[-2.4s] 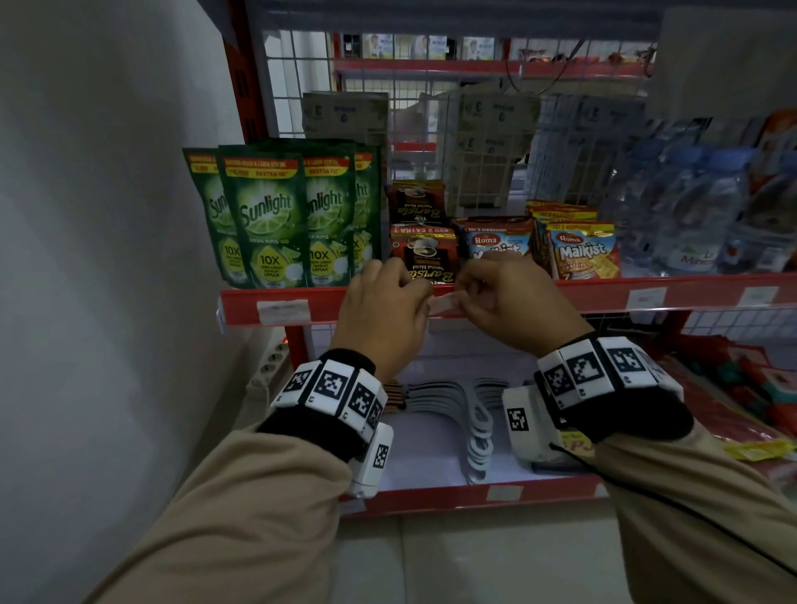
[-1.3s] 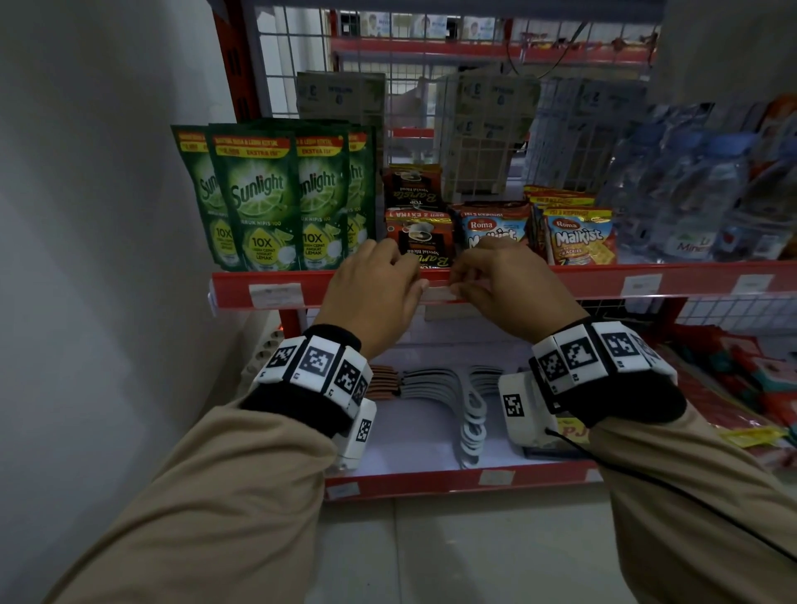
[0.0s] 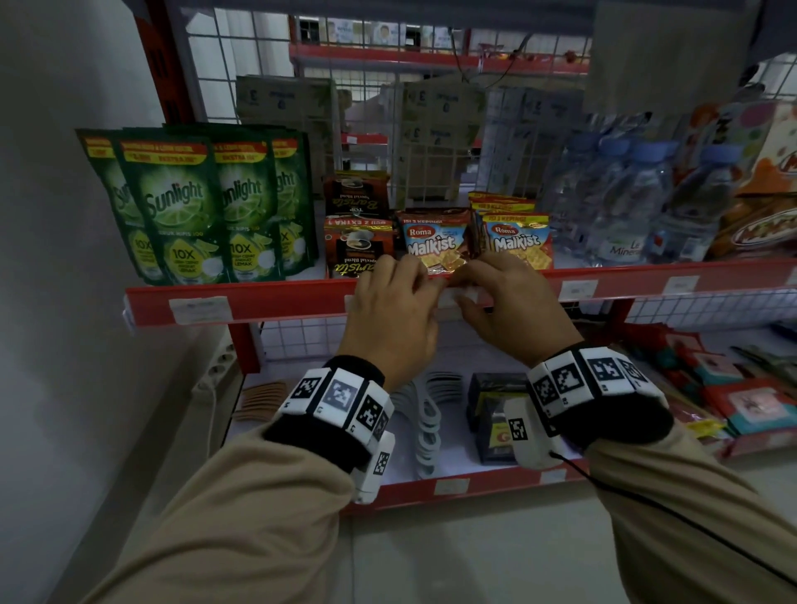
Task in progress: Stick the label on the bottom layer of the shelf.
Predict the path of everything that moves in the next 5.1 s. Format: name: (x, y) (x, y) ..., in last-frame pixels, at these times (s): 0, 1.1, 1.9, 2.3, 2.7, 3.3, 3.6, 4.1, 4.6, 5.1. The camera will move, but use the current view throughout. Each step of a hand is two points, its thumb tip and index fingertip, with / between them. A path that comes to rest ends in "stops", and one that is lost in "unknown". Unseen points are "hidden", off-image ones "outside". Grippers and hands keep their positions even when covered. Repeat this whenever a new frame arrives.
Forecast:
white Rp 1.500 price label: hidden (467, 258) (460, 273) (454, 294) stops
left hand: (427, 315)/(431, 287) (444, 281)/(433, 271) (443, 280)/(433, 269) (435, 289)/(431, 284) (437, 286)/(429, 284) (428, 291)/(427, 282) (431, 325)/(428, 282) (447, 472)/(450, 429) (422, 521)/(433, 469) (423, 531)/(434, 481)
right hand: (461, 300)/(457, 282) (469, 262)/(471, 246) (475, 266)/(467, 264) (470, 292)/(469, 282) (469, 294)/(471, 286) (494, 294)/(481, 278) (492, 314)/(484, 281) (478, 463)/(466, 441) (483, 536)/(469, 487) (470, 520)/(470, 485)

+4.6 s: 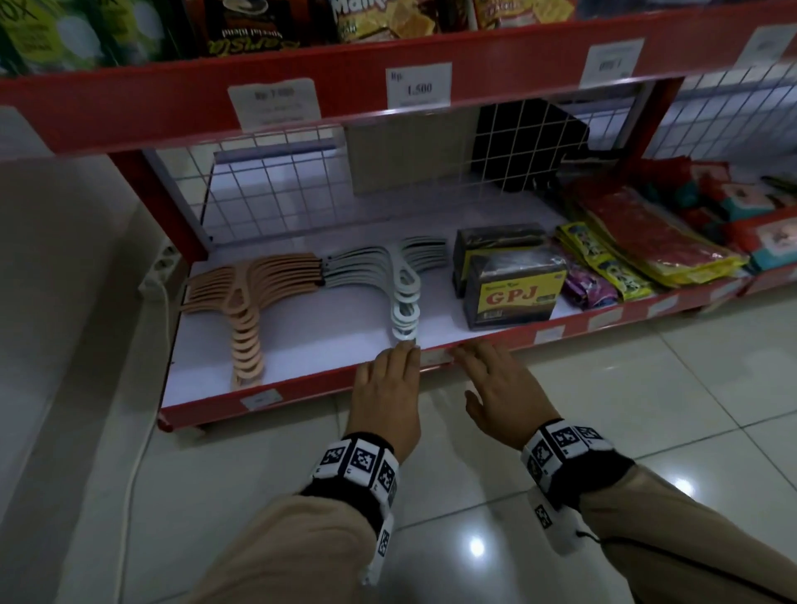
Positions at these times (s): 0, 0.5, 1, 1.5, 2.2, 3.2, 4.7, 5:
small cream price label: (435, 356) (435, 356) (435, 356) (435, 356) (423, 345) (420, 354) (421, 355) (420, 362)
left hand: (404, 394)/(414, 341) (407, 403)/(416, 353) (416, 400)/(418, 360) (416, 406)/(422, 363) (422, 358)/(412, 362) (401, 375)/(403, 350) (394, 389)/(399, 361) (374, 403)/(379, 373)
right hand: (472, 401)/(456, 355) (458, 388)/(458, 354) (459, 377)/(452, 353) (453, 373)/(450, 357) (426, 354)/(430, 350) (443, 346)/(437, 345) (459, 362)/(445, 355) (456, 363)/(436, 351)

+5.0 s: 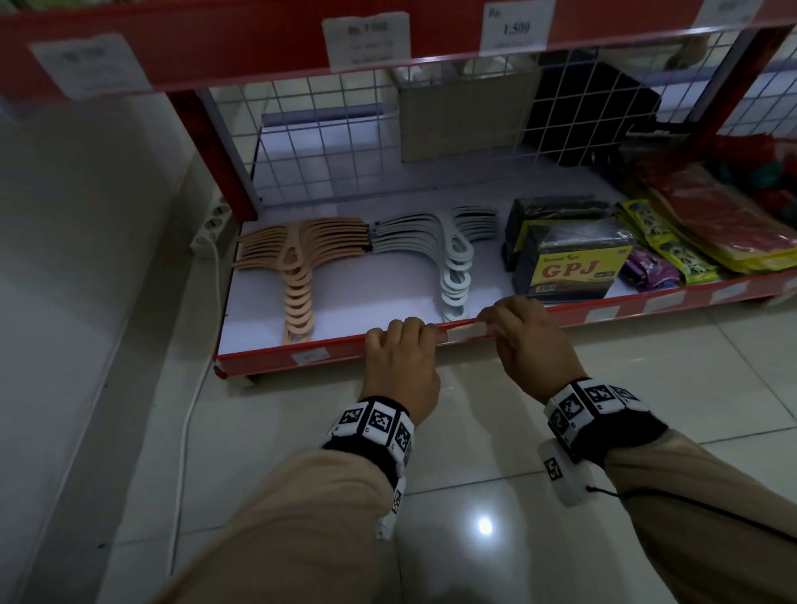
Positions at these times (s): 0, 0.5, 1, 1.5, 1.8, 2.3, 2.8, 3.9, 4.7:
small white price label: (310, 355) (310, 355) (310, 355) (311, 346) (311, 340) (312, 331) (308, 349) (306, 357) (306, 361)
left hand: (422, 367)/(427, 339) (321, 392)/(335, 342) (284, 398)/(296, 349) (282, 396)/(294, 357) (279, 387)/(294, 352) (289, 344)/(288, 348) (296, 359)/(295, 353) (288, 372)/(289, 349) (284, 381)/(283, 356)
right hand: (506, 334)/(486, 321) (409, 364)/(397, 338) (364, 370)/(359, 348) (329, 371)/(322, 361) (323, 351)/(317, 347) (316, 350)/(319, 333) (310, 339)/(300, 328) (327, 360)/(321, 347) (334, 359)/(324, 351)

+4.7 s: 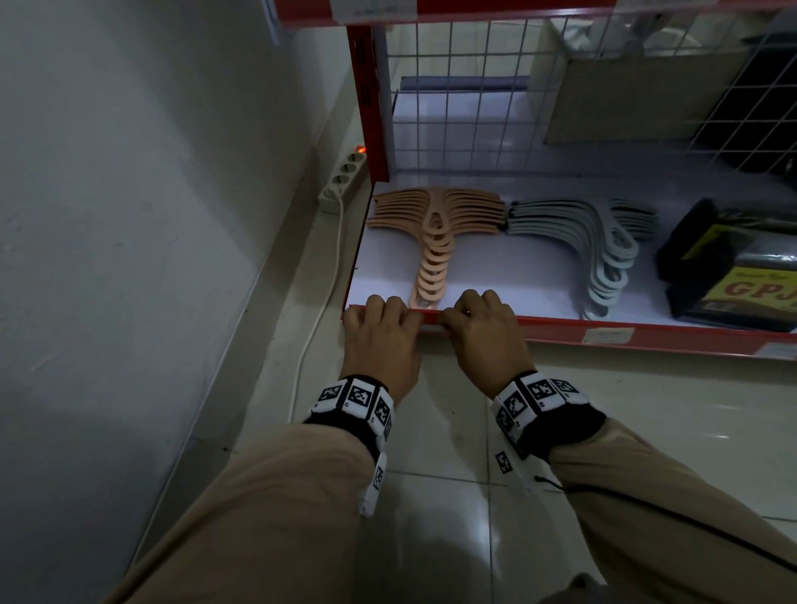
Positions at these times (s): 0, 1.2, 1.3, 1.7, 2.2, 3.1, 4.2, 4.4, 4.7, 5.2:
left hand: (409, 343)/(409, 319) (436, 336)/(437, 299) (465, 320)/(468, 282) (693, 121)/(681, 108) outside outside outside outside outside outside
right hand: (459, 333)/(449, 323) (524, 328)/(516, 316) (550, 316)/(542, 300) outside outside outside outside outside outside outside

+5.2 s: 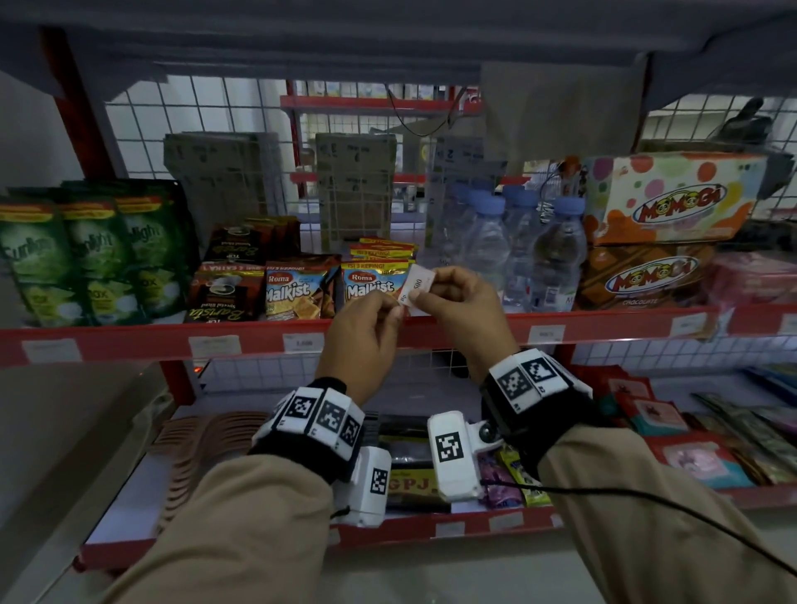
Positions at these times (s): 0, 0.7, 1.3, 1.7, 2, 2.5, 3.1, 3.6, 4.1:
white Rp 1.500 price label: (416, 285) (414, 317) (377, 318) (385, 330) (388, 337) stops
left hand: (398, 307)/(399, 316) (408, 319)/(401, 319) (361, 324)/(370, 311) (370, 327)/(364, 323) (370, 326)/(360, 327) (370, 327)/(361, 327) (382, 338)/(378, 324) (486, 362)/(493, 320) (509, 357)/(507, 329)
right hand: (414, 295)/(422, 279) (423, 304)/(411, 296) (389, 307)/(383, 306) (396, 329)/(398, 323) (398, 334)/(397, 325) (398, 337)/(402, 330) (447, 342)/(447, 323) (534, 344)/(544, 320) (547, 340)/(548, 324)

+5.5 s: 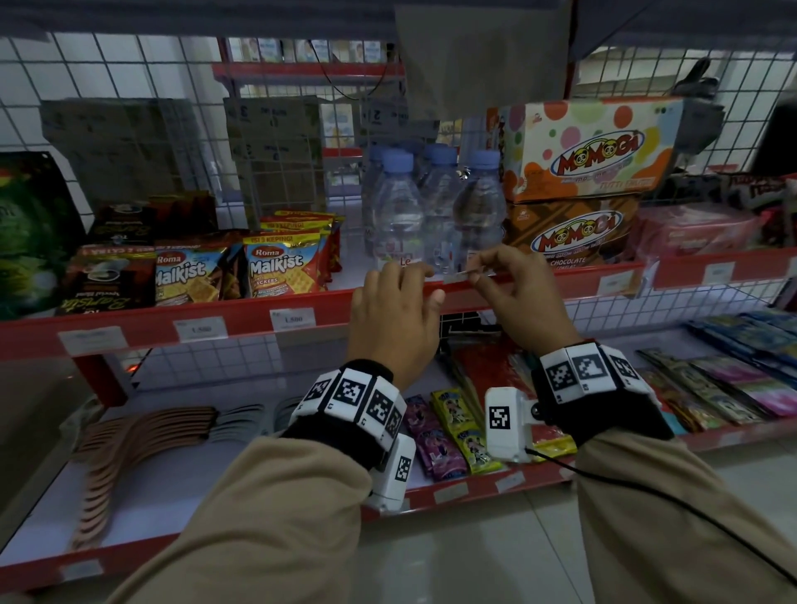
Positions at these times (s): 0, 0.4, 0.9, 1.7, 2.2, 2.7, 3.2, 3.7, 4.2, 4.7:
white Rp 3.500 price label: (456, 276) (456, 289) (457, 301) (451, 303) stops
left hand: (434, 290)/(425, 275) (443, 303)/(438, 286) (437, 299)/(430, 296) (416, 309)/(421, 290) (384, 440)/(391, 414) (372, 544)/(379, 495) (371, 546)/(376, 496) (368, 542)/(375, 502) stops
right hand: (470, 274)/(467, 270) (466, 285)/(467, 276) (480, 296)/(469, 291) (480, 296)/(477, 284) (455, 390)/(451, 364) (425, 541)/(409, 505) (418, 525)/(408, 498) (415, 522)/(403, 503) (407, 523)/(401, 513) (401, 515)/(400, 508)

